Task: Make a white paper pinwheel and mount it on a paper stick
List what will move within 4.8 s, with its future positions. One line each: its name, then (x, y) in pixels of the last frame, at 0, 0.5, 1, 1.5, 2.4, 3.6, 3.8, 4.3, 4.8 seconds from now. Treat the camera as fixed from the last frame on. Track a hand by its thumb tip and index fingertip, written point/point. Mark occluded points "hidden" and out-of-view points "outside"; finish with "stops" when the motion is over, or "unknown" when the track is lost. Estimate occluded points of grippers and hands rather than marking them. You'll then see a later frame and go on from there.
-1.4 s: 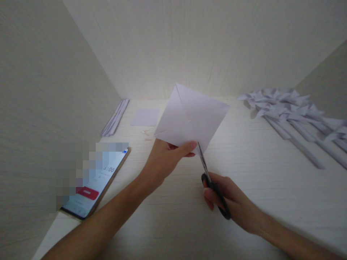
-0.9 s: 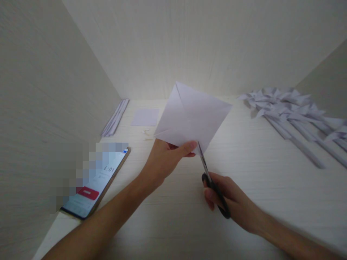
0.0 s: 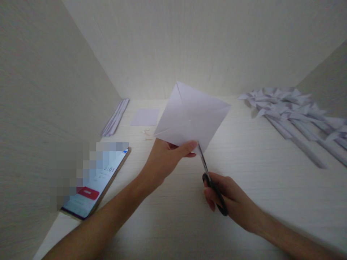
white paper square with diagonal slits: (190, 119) (190, 119) (189, 119) (189, 120) (194, 123) (198, 128) stops
left hand: (199, 141)/(195, 133) (199, 140)/(195, 134) (199, 141)/(195, 133) (198, 141)/(196, 136) (198, 145)/(197, 143) (201, 151)/(199, 155) stops

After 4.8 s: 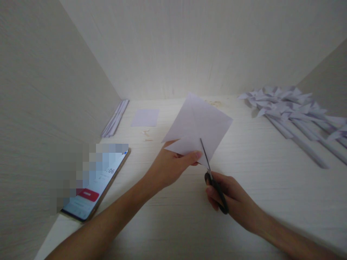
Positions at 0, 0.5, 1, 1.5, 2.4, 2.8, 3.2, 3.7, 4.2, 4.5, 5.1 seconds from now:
white paper square with diagonal slits: (197, 129) (198, 129) (198, 130) (190, 122) (206, 140) (210, 140) (207, 141) (183, 116) (181, 116) (183, 118) (183, 120)
black-handled scissors: (210, 172) (210, 172) (210, 172) (209, 171) (244, 156) (250, 161) (246, 163) (211, 172) (210, 174) stops
left hand: (201, 152)/(199, 158) (201, 153)/(200, 156) (202, 153)/(200, 157) (197, 142)/(195, 141) (196, 142)/(196, 144) (208, 151)/(206, 157) (206, 154)/(205, 154) (186, 131)/(180, 123) (183, 130)/(181, 124) (185, 130)/(184, 127) (184, 131)/(184, 130)
right hand: (202, 184)/(212, 198) (201, 184)/(211, 196) (201, 186)/(210, 196) (202, 184)/(212, 197) (218, 163)/(227, 165) (220, 164)/(230, 164) (216, 166)/(226, 167) (206, 184)/(207, 190) (206, 189)/(206, 195) (204, 190)/(204, 196) (202, 190)/(205, 197)

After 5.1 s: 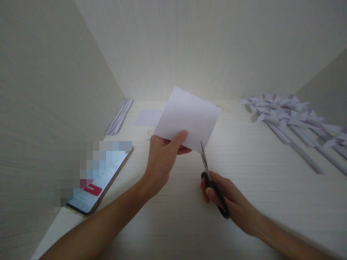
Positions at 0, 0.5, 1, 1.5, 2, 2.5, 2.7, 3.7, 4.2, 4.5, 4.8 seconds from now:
right hand: (203, 188)/(205, 195) (203, 187)/(206, 195) (202, 188)/(206, 195) (202, 187)/(207, 195) (201, 187)/(207, 195) (201, 185)/(208, 195) (201, 185)/(208, 196) (201, 185)/(211, 196) stops

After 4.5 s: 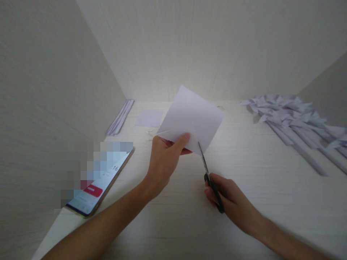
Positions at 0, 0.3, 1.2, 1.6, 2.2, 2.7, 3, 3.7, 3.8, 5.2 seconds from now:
white paper square with diagonal slits: (190, 122) (191, 122) (195, 126) (197, 129) (200, 133) stops
left hand: (192, 133)/(191, 130) (194, 134)/(191, 130) (197, 136)/(196, 136) (199, 139)/(198, 140) (201, 143)/(200, 146) (201, 144)/(201, 147) (200, 144)/(201, 147) (201, 144)/(201, 147) (199, 144)/(201, 147) (201, 143)/(200, 145)

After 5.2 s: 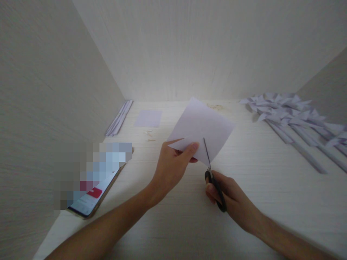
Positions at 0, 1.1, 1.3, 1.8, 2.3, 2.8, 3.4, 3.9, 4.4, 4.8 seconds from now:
white paper square with diagonal slits: (201, 131) (194, 148) (193, 152) (191, 148) (190, 148) (194, 151) (194, 151) (195, 151) (185, 139) (170, 126)
black-handled scissors: (210, 171) (232, 159) (230, 159) (230, 156) (231, 161) (232, 159) (232, 158) (231, 158) (230, 157) (208, 173)
left hand: (201, 143)/(200, 144) (205, 157)/(202, 156) (206, 159)/(202, 157) (202, 157)/(198, 157) (202, 157)/(198, 158) (204, 161)/(201, 160) (205, 161)/(200, 157) (205, 161)/(201, 156) (197, 148)/(190, 145) (187, 131)/(186, 128)
right hand: (204, 182)/(212, 194) (209, 167)/(218, 167) (207, 169)/(217, 167) (211, 168)/(217, 166) (207, 175)/(217, 169) (207, 172)/(217, 167) (207, 171)/(217, 167) (206, 171)/(217, 168) (210, 165)/(214, 168) (200, 188)/(211, 194)

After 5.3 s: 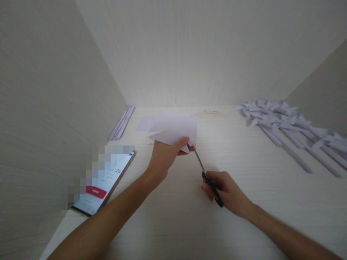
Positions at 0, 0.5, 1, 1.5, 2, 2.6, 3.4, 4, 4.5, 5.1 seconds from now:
white paper square with diagonal slits: (174, 132) (173, 131) (172, 132) (172, 132) (171, 132) (170, 129) (197, 146) (200, 154) (200, 157) (204, 161)
black-handled scissors: (205, 173) (205, 173) (205, 173) (205, 173) (205, 173) (210, 168) (236, 153) (238, 154) (243, 151) (245, 150)
left hand: (190, 136)/(190, 140) (188, 136)/(189, 139) (188, 135)/(187, 136) (187, 136)/(188, 138) (187, 136)/(187, 137) (186, 135)/(181, 132) (203, 159)/(201, 163) (190, 142)/(190, 145) (198, 164)/(198, 160) (206, 173)/(205, 162)
right hand: (198, 187)/(211, 194) (197, 186)/(210, 193) (197, 185)/(210, 192) (197, 185)/(210, 193) (198, 185)/(211, 193) (201, 179)/(209, 185) (219, 157)/(221, 160) (217, 159)/(222, 160) (221, 155)/(227, 156) (224, 154)/(230, 155)

